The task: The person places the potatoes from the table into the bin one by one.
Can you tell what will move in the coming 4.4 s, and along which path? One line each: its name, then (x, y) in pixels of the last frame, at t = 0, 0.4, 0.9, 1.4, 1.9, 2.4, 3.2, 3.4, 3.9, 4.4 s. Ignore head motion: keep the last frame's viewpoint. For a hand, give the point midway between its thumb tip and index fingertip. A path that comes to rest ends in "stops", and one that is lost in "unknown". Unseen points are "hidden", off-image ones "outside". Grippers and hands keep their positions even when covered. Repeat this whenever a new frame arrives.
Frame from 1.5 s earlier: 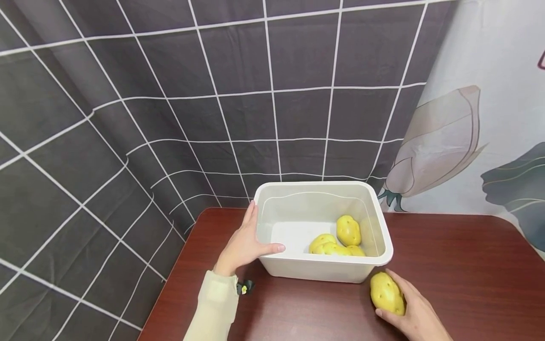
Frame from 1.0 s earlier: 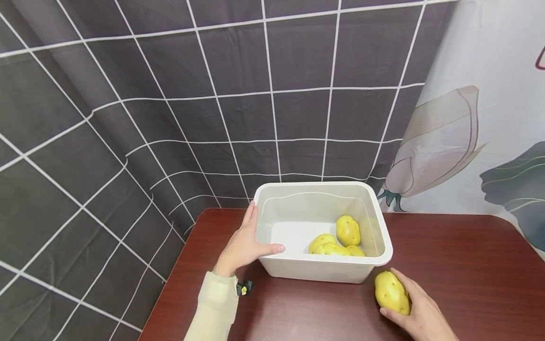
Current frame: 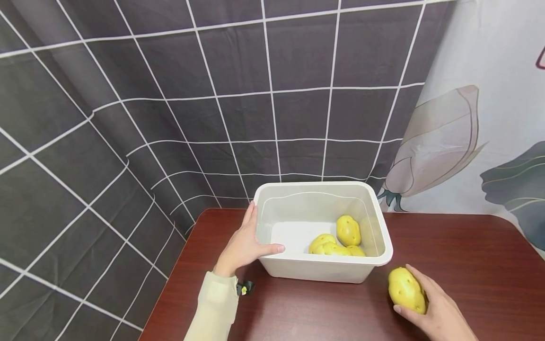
yellow potato: (406, 290) (412, 289) (419, 287) (420, 286) (422, 286) (422, 282) (423, 278) (424, 277) (427, 273) (427, 270)
right hand: (405, 288) (412, 286) (418, 284) (419, 281) (421, 281) (422, 279) (423, 273) (423, 273) (424, 270) (425, 266)

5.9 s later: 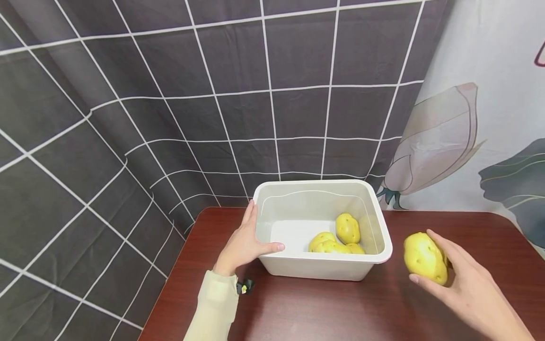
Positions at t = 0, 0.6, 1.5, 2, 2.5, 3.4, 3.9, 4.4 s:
yellow potato: (425, 259) (420, 252) (410, 243) (404, 237) (396, 231) (385, 221) (381, 214) (376, 211)
right hand: (424, 254) (421, 248) (412, 240) (403, 233) (396, 228) (383, 218) (378, 211) (374, 207)

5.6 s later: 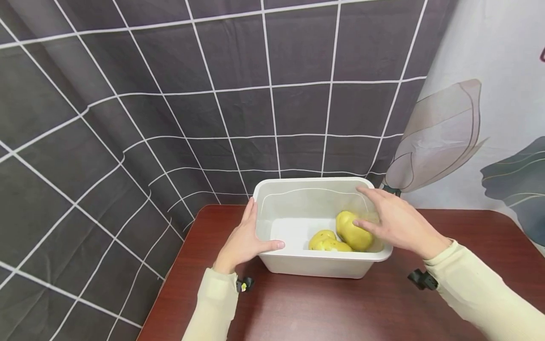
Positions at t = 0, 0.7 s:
yellow potato: (358, 234) (335, 238)

